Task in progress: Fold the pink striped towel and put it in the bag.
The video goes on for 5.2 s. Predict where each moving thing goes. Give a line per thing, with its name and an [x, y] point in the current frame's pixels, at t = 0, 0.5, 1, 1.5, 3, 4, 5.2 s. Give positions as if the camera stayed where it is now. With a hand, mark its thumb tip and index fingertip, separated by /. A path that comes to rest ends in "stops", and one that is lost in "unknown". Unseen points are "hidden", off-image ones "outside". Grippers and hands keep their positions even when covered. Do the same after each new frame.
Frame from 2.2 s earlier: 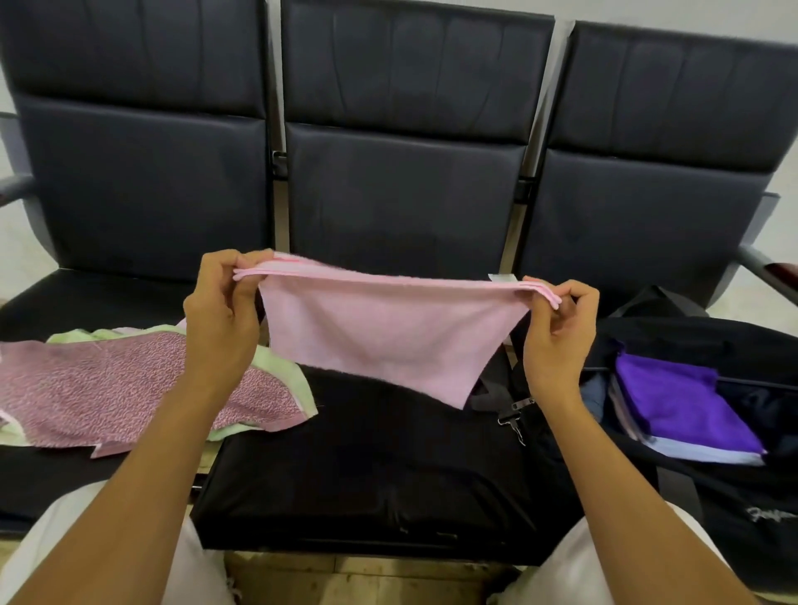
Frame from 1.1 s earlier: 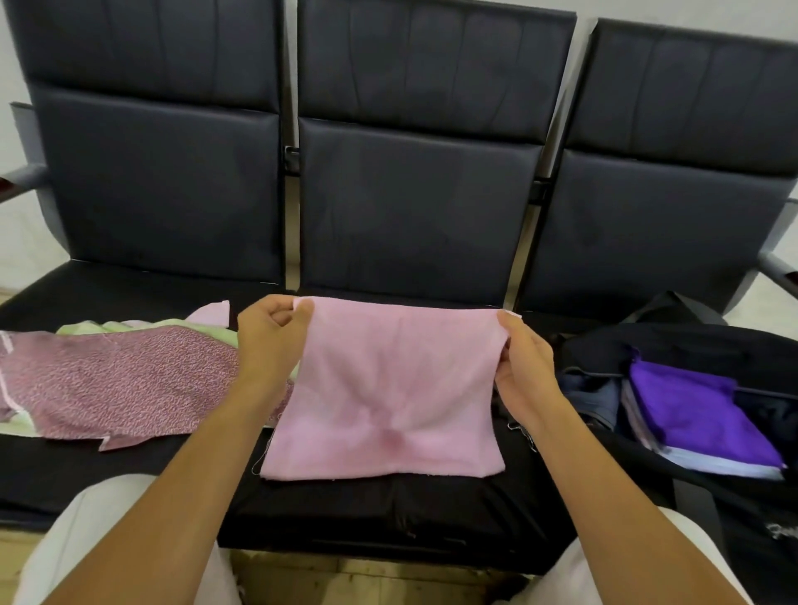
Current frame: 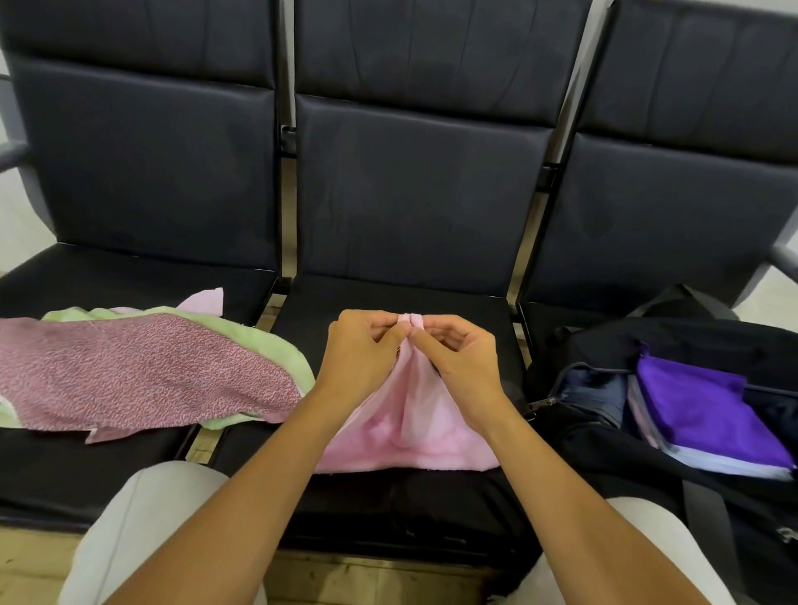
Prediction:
pink striped towel: [409, 412] [408, 414] [427, 410] [436, 400] [402, 390] [414, 375] [414, 377]
left hand: [404, 320]/[409, 317] [412, 320]/[428, 334] [404, 369]/[395, 337] [397, 365]/[393, 364] [367, 264]/[382, 278] [398, 343]/[402, 342] [378, 350]/[385, 333]
right hand: [412, 334]/[413, 321] [419, 336]/[424, 323] [467, 313]/[469, 301] [486, 308]/[489, 295] [480, 302]/[437, 314] [455, 323]/[441, 321] [448, 350]/[433, 331]

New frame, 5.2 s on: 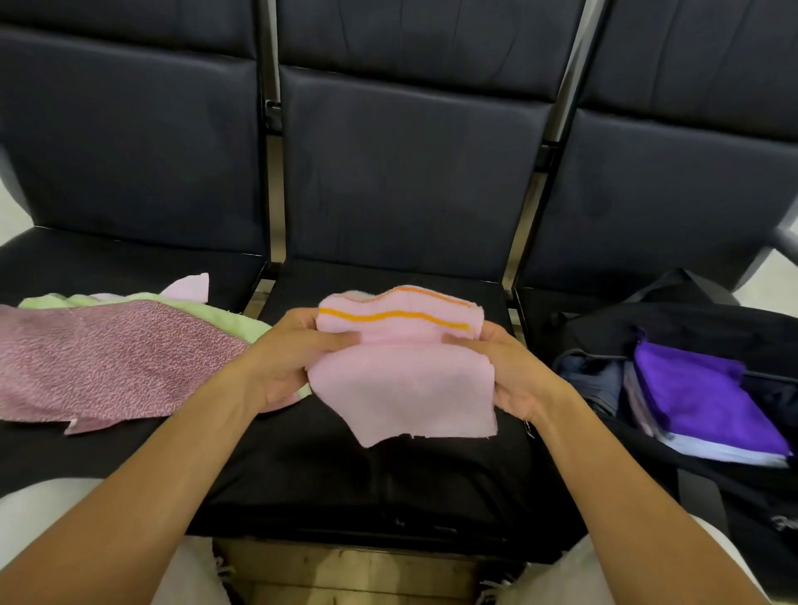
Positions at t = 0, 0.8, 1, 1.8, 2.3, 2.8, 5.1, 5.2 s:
pink striped towel: [403, 365] [406, 358] [405, 347] [395, 348] [391, 346] [374, 335] [423, 349] [418, 352]
left hand: [364, 338]/[373, 320] [350, 317]/[365, 292] [345, 305]/[351, 283] [335, 301]/[350, 282] [333, 289]/[338, 266] [320, 285]/[320, 260] [378, 307]/[387, 308] [373, 307]/[383, 310]
right hand: [438, 338]/[423, 318] [455, 324]/[448, 312] [460, 309]/[448, 295] [455, 325]/[452, 307] [449, 332]/[442, 305] [441, 332]/[438, 313] unknown

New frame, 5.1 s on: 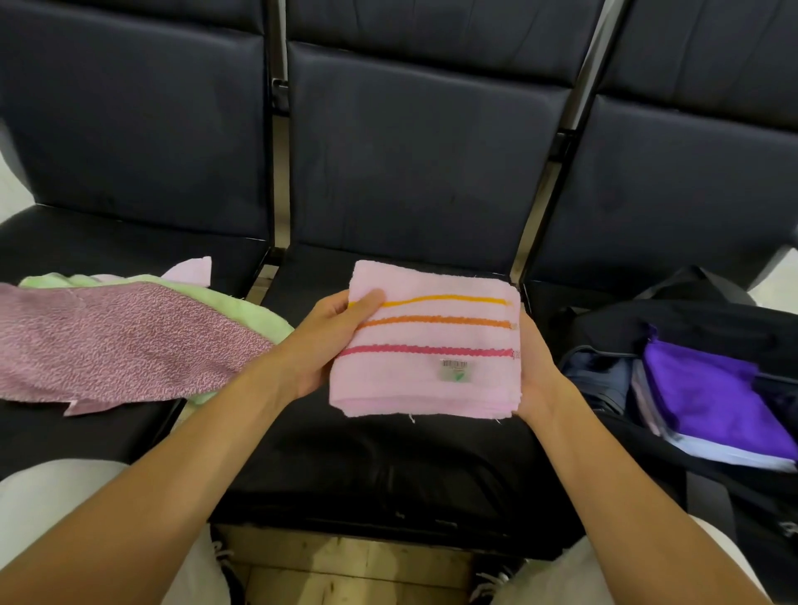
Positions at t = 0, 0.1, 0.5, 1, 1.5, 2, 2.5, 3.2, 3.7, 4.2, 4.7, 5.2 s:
pink striped towel: [429, 341] [423, 344] [420, 339] [404, 343] [415, 327] [429, 314] [429, 320] [437, 315] [479, 327] [585, 340] [656, 365] [662, 375]
left hand: [384, 296]/[393, 297] [379, 296]/[389, 299] [386, 310]/[395, 290] [376, 310]/[375, 295] [382, 315]/[386, 291] [385, 311]/[399, 294] [393, 316]/[406, 288] [380, 305]/[397, 283] [467, 345]/[475, 308] [622, 365]/[625, 324] [707, 373]/[697, 336] [705, 376]/[683, 337]

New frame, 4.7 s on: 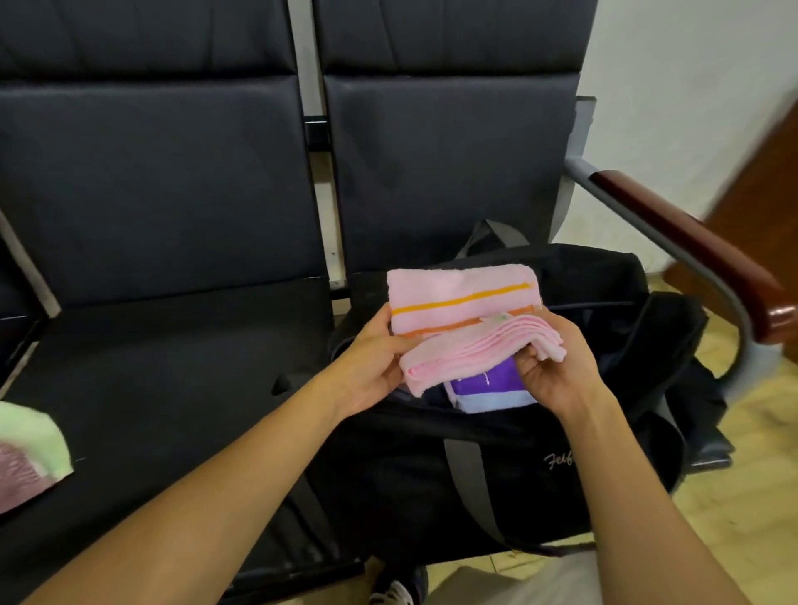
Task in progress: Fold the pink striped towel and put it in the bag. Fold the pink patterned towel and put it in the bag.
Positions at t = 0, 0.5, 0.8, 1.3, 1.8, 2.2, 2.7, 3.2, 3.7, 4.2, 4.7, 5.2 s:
pink striped towel: [469, 324] [492, 323] [488, 342] [489, 339] [488, 337] [479, 340] stops
pink patterned towel: [17, 476] [17, 476] [17, 476] [17, 476] [17, 476] [17, 476] [17, 476] [17, 476] outside outside outside outside
left hand: [436, 334]/[432, 297] [466, 331]/[450, 296] [456, 348]/[429, 294] [462, 345]/[443, 294] [455, 361]/[441, 317] [388, 344]/[390, 312] [100, 352]/[119, 339] outside outside outside outside outside
right hand: [526, 304]/[541, 322] [538, 304]/[522, 308] [555, 347]/[554, 319] [477, 340]/[487, 307] [472, 333]/[479, 306] [394, 317]/[401, 293] [119, 348]/[123, 341] outside/[13, 474] outside outside outside outside

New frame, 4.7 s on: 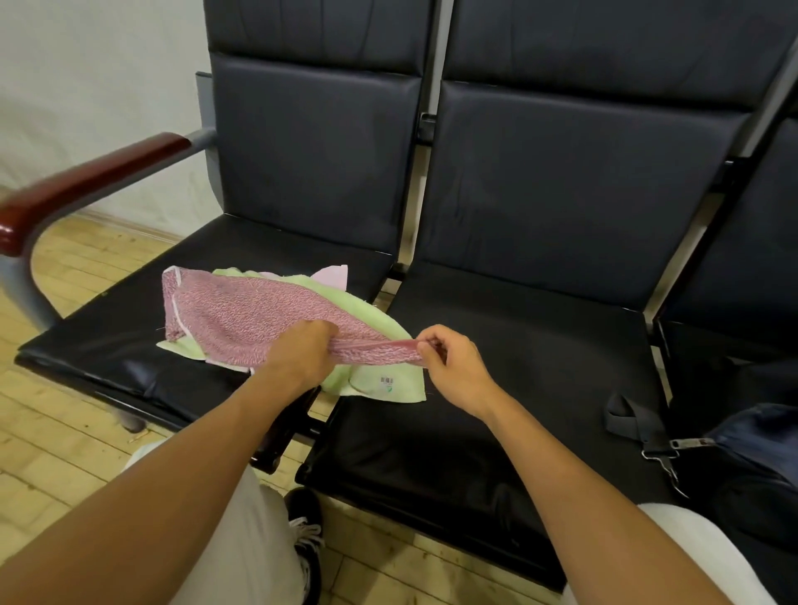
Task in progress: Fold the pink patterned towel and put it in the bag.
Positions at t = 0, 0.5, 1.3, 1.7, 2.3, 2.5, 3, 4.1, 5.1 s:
pink patterned towel: [262, 319] [253, 335] [313, 309] [399, 348] [628, 317] [709, 346] [728, 511] [634, 152] [527, 370]
left hand: [322, 349]/[329, 355] [299, 357]/[307, 369] [335, 208]/[318, 232] [553, 176]/[541, 128] unknown
right hand: [420, 343]/[412, 345] [424, 371]/[417, 380] [440, 296]/[450, 281] outside unknown

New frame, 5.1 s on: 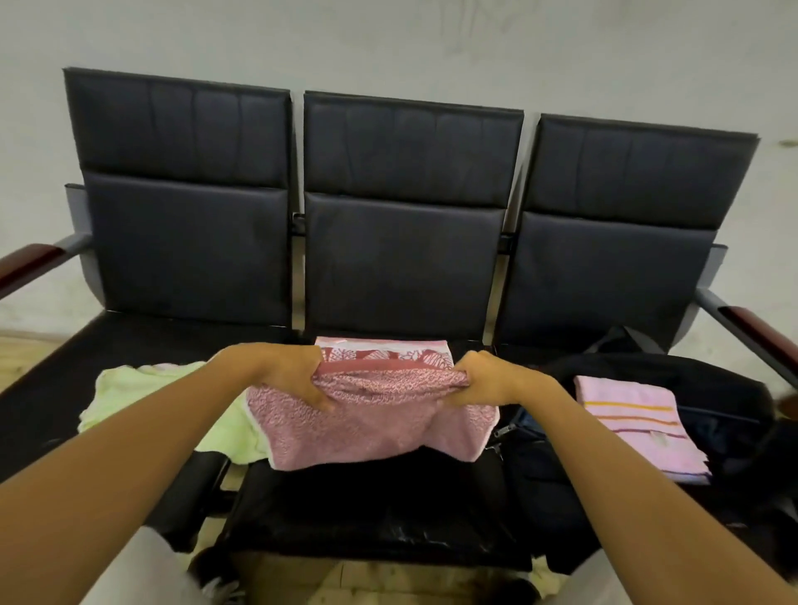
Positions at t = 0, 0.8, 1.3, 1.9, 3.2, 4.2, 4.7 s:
pink patterned towel: [378, 407] [381, 465] [386, 463] [379, 448] [380, 428] [380, 468] [377, 452]
left hand: [334, 409]/[338, 390] [321, 490]/[322, 492] [334, 441]/[340, 444] [314, 409]/[328, 409] [328, 409]/[327, 418] [319, 391]/[319, 398] [306, 361]/[308, 364]
right hand: [443, 401]/[458, 404] [454, 487]/[478, 492] [457, 470]/[485, 452] [448, 431]/[460, 433] [452, 421]/[436, 418] [444, 403]/[448, 399] [447, 365]/[449, 367]

